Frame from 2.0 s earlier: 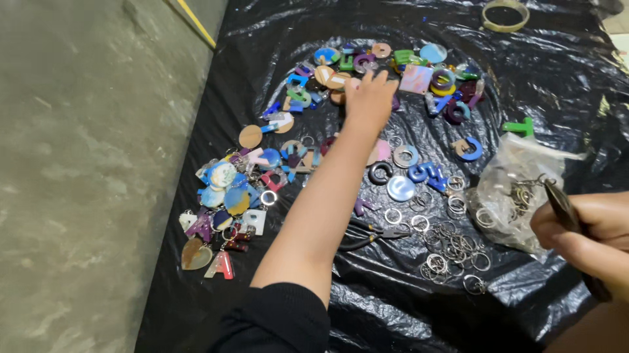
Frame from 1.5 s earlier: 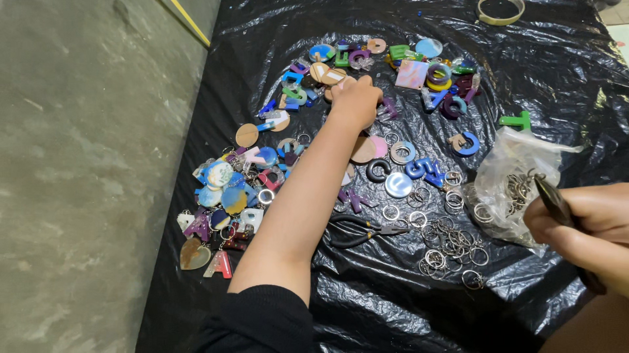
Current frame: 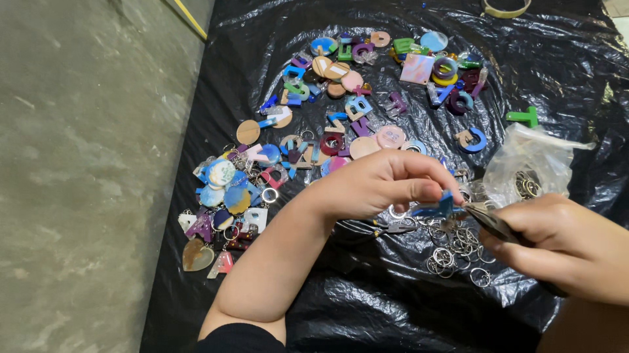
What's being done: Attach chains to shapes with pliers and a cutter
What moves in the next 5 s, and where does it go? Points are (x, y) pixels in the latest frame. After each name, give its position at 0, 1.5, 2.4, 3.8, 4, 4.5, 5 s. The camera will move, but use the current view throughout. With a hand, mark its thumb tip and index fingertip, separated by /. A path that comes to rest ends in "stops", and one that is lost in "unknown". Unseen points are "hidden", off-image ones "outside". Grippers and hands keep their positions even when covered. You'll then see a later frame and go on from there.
dark-handled pliers: (503, 231) (513, 229) (509, 227) (498, 239) (497, 236) (493, 223) (491, 225)
translucent blue resin letter: (437, 206) (425, 198) (422, 196) (436, 218) (438, 218) (417, 195) (408, 190)
silver key ring with chain: (470, 208) (479, 209) (474, 201) (462, 205) (461, 204) (458, 197) (454, 198)
left hand: (443, 191)/(456, 201) (463, 206)/(472, 206) (463, 205)/(464, 195) (445, 207)/(483, 178) (445, 209)/(484, 182) (450, 204)/(455, 189) (446, 195)/(450, 193)
right hand: (489, 244)/(512, 259) (498, 243)/(510, 256) (495, 241)/(509, 258) (482, 251)/(508, 269) (479, 248)/(507, 267) (476, 240)/(522, 255) (477, 246)/(492, 259)

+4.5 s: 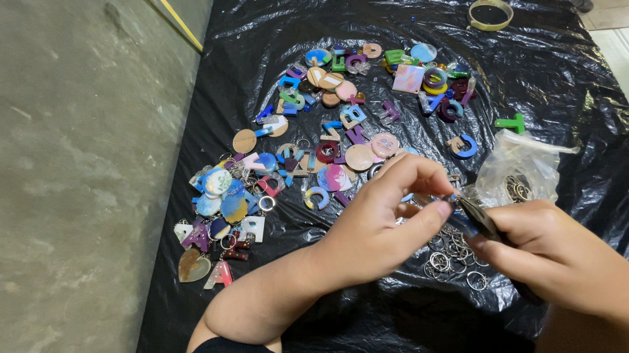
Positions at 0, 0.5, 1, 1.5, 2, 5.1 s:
dark-handled pliers: (486, 226) (484, 228) (486, 232) (486, 243) (488, 263) hidden
translucent blue resin letter: (413, 199) (404, 194) (421, 219) (439, 247) (460, 277) hidden
silver key ring with chain: (452, 201) (449, 202) (436, 227) (438, 249) (437, 259) hidden
left hand: (445, 207)/(449, 193) (440, 198)/(445, 196) (438, 202)/(447, 208) (439, 211)/(451, 222) (450, 231)/(457, 246) (306, 155)/(303, 167)
right hand: (471, 243)/(516, 257) (472, 249)/(487, 262) (480, 240)/(495, 253) (480, 252)/(480, 257) (482, 266)/(475, 262) unknown

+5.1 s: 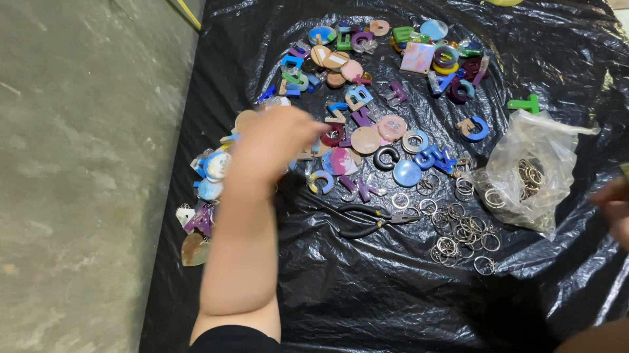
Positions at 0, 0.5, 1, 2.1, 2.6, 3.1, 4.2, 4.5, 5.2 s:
dark-handled pliers: hidden (604, 205) (597, 203) (599, 203) (594, 204) (515, 185) (576, 200) (575, 199) (572, 197)
tangled silver key rings with chains: (444, 249) (444, 249) (444, 249) (444, 249) (444, 249) (444, 249) (444, 249) (451, 233) (441, 217)
left hand: (311, 136)/(307, 150) (398, 199)/(418, 202) (413, 200)/(422, 192) (445, 168)/(444, 173) (446, 171)/(445, 174) (431, 179)/(424, 190) (446, 242)/(460, 234) (454, 222)/(454, 225) (460, 206)/(455, 201)

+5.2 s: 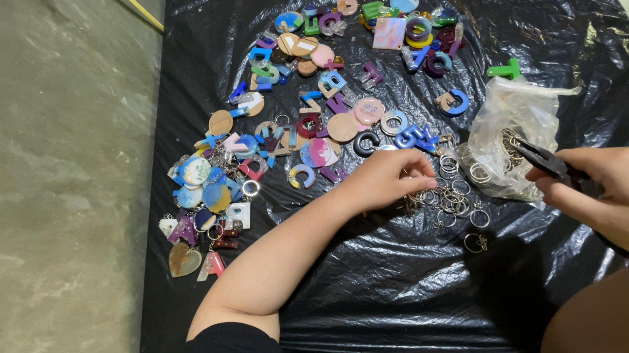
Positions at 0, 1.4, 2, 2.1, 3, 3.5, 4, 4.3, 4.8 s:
dark-handled pliers: (550, 164) (484, 152) (478, 153) (481, 151) (495, 135) (502, 132) (508, 122) (495, 133) (504, 133)
tangled silver key rings with chains: (418, 199) (446, 158) (446, 162) (446, 161) (455, 153) (455, 147) (451, 132) (443, 147) (450, 145)
left hand: (436, 186)/(432, 181) (435, 153)/(423, 136) (436, 153)/(427, 139) (433, 153)/(422, 136) (428, 137)/(422, 134) (436, 147)/(442, 148) (448, 157)/(440, 139) (450, 160)/(452, 149) (439, 150)/(444, 148)
right hand: (541, 184)/(534, 183) (467, 171)/(492, 175) (463, 172)/(499, 181) (464, 170)/(497, 181) (477, 151)/(487, 164) (485, 147)/(478, 152) (476, 126)/(472, 131) (469, 137)/(460, 141) (477, 139)/(466, 139)

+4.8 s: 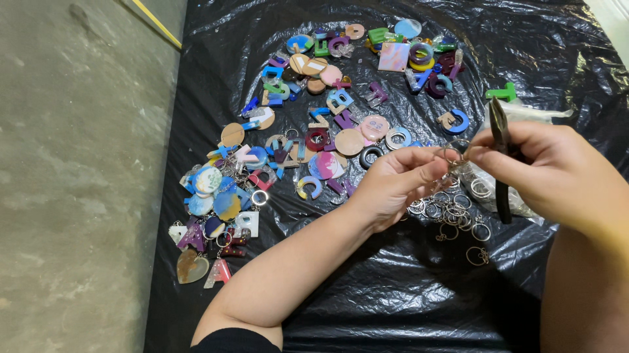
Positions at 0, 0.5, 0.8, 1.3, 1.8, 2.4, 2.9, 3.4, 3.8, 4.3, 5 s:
dark-handled pliers: (501, 152) (495, 152) (494, 155) (500, 159) (482, 180) (478, 169) (476, 193) (487, 190) (493, 192) (503, 188) (502, 188)
tangled silver key rings with chains: (452, 162) (451, 160) (454, 163) (456, 175) (446, 182) (437, 165) (446, 190) (453, 187) (463, 186) (467, 183) (468, 178)
left hand: (441, 166)/(446, 165) (441, 163)/(449, 169) (444, 168)/(456, 168) (444, 174)/(446, 176) (438, 181)/(440, 186) (426, 155)/(428, 156) (439, 192)/(439, 195) (442, 181)/(448, 176) (453, 197)/(457, 183) (454, 185)/(459, 180) (450, 183)/(461, 178)
right hand: (477, 157)/(466, 157) (466, 158)/(462, 159) (471, 154)/(464, 164) (481, 162)/(471, 175) (473, 191)/(477, 203) (453, 168)/(446, 170) (458, 195)/(452, 201) (468, 179)/(466, 198) (476, 178)/(472, 188) (482, 181)/(478, 191) (480, 182)/(478, 190)

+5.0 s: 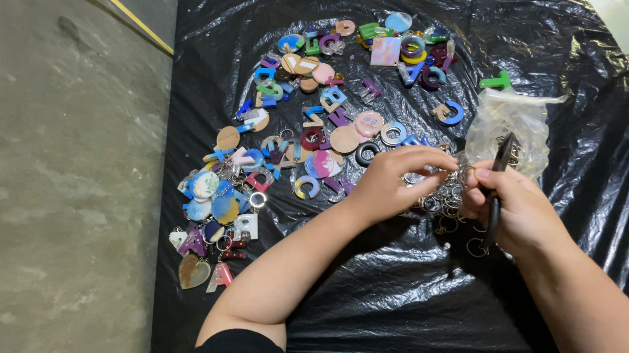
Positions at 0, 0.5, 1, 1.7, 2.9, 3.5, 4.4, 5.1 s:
dark-handled pliers: (497, 179) (491, 183) (504, 185) (482, 190) (492, 174) (470, 192) (455, 183) (471, 188)
tangled silver key rings with chains: (462, 171) (460, 175) (474, 184) (447, 176) (468, 179) (441, 162) (435, 170) (446, 188)
left hand: (444, 177)/(454, 171) (442, 181)/(444, 177) (435, 179)/(436, 178) (426, 165)/(424, 163) (448, 188)/(446, 171) (431, 158)/(429, 152) (434, 155)/(429, 151) (446, 177)/(447, 171)
right hand: (475, 175)/(473, 183) (470, 178)/(469, 188) (480, 183)/(480, 197) (463, 192)/(456, 196) (474, 176)/(472, 177) (472, 187)/(458, 152) (458, 200)/(448, 157) (487, 183)/(468, 156)

